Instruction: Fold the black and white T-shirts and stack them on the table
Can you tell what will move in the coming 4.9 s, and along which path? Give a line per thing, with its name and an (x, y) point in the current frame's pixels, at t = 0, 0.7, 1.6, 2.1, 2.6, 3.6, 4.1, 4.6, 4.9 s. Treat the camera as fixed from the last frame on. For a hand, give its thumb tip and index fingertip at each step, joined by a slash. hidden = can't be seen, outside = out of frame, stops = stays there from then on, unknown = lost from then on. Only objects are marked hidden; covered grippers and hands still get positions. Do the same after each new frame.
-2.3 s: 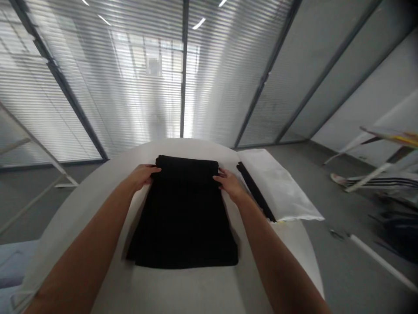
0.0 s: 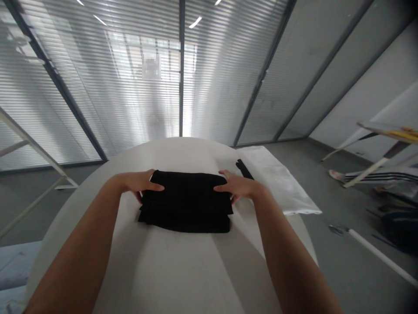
plain black garment: (187, 201) (186, 206) (188, 213) (186, 221) (179, 225) (200, 215) (288, 161) (278, 176) (292, 182)
left hand: (159, 187)/(162, 179) (168, 181)/(166, 167) (168, 196)/(162, 181) (161, 199)/(163, 184) (160, 203)/(167, 187) (149, 194)/(153, 192) (148, 196)/(153, 191) (148, 198)/(154, 191) (161, 203)/(163, 191)
right hand: (215, 188)/(215, 177) (217, 187)/(217, 183) (206, 192)/(210, 183) (209, 199)/(217, 196) (202, 198)/(205, 187) (221, 179)/(223, 171) (311, 150)/(312, 154) (306, 177)/(313, 175) (253, 191)/(249, 178)

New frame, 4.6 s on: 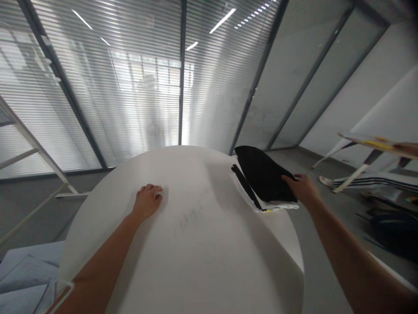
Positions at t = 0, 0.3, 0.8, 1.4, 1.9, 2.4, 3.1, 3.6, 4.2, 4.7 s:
plain black garment: (264, 174) (267, 173) (267, 173) (267, 173) (267, 173) (267, 173) (267, 173) (267, 173) (267, 173) (266, 163)
left hand: (158, 196)/(162, 190) (170, 198)/(172, 189) (184, 211)/(182, 194) stops
right hand: (286, 175)/(291, 174) (244, 185)/(241, 176) unknown

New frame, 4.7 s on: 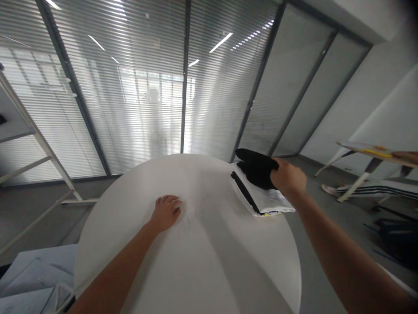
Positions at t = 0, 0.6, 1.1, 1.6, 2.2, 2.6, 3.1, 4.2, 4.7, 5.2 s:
plain black garment: (258, 168) (187, 194) (139, 214) (119, 237) (129, 220) (132, 224) (141, 201) (144, 206) stops
plain white garment: (265, 196) (265, 196) (265, 196) (265, 196) (265, 196) (265, 196) (265, 196) (265, 196) (232, 186) (204, 178)
left hand: (179, 208)/(183, 203) (159, 180)/(168, 181) (107, 205)/(112, 197) (97, 211)/(97, 201) (148, 217)/(151, 212) (154, 208)/(151, 210) (175, 172)/(174, 161) (176, 196)/(180, 192) (175, 195)/(180, 192) (156, 176)/(169, 174)
right hand: (276, 169)/(274, 160) (216, 190)/(213, 178) (184, 170)/(181, 172) (156, 214)/(157, 192) (179, 171)/(179, 172) (186, 193)/(183, 195) (189, 201)/(184, 204) (248, 180)/(253, 176) unknown

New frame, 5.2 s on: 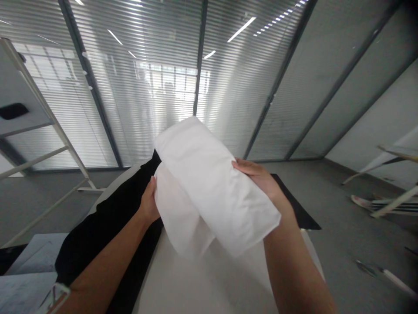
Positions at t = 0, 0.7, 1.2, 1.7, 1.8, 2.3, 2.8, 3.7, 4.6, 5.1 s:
plain white garment: (209, 188) (187, 211) (160, 185) (134, 227) (138, 226) (141, 206) (133, 211) stops
black T-shirt: (297, 209) (297, 209) (297, 209) (297, 209) (297, 209) (297, 209) (297, 209) (297, 209) (251, 179) (202, 219)
left hand: (155, 176)/(171, 175) (179, 187)/(175, 179) (131, 188)/(130, 177) unknown
right hand: (230, 164)/(221, 165) (192, 206)/(193, 183) (209, 169)/(206, 164) (177, 176)/(175, 168) (168, 192)/(167, 180) (194, 148)/(193, 148) (203, 187)/(200, 189) (260, 200)/(267, 191) (264, 185)/(263, 181) (212, 219)/(210, 216)

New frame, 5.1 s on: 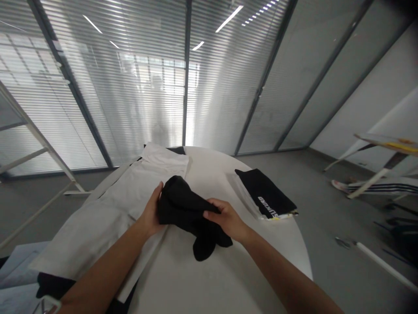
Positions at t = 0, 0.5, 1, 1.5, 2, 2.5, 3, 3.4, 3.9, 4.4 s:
black T-shirt: (193, 215) (189, 218) (148, 198) (124, 227) (120, 231) (134, 209) (134, 209) (133, 202) (134, 201) (130, 194)
left hand: (168, 185)/(182, 191) (164, 211)/(175, 195) (110, 194)/(126, 172) (102, 201)/(103, 204) (121, 194)/(127, 194) (147, 200)/(150, 200) (161, 194)/(160, 193) (196, 184)/(197, 174) (186, 171)/(181, 160) (155, 151)/(138, 136)
right hand: (204, 214)/(202, 211) (206, 211)/(202, 205) (183, 170)/(179, 170) (154, 204)/(153, 189) (156, 206)/(155, 204) unknown

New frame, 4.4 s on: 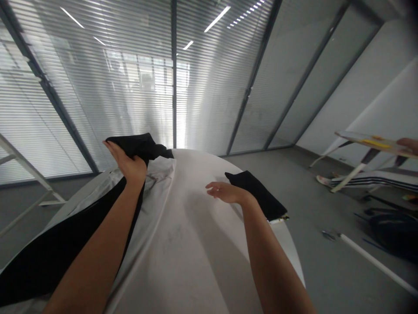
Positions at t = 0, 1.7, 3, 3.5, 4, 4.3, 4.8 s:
black T-shirt: (98, 214) outside stops
black T-shirt with yellow and white print: (263, 194) (239, 176) (132, 190) (101, 230) (112, 214) (118, 210) (119, 205)
left hand: (134, 158)/(111, 142) (188, 164)/(187, 156) unknown
right hand: (209, 192)/(206, 190) (241, 165)/(238, 157) (176, 190)/(176, 180) (124, 258)/(128, 227) (176, 170)/(178, 168) (156, 193)/(155, 190) (182, 177)/(176, 169)

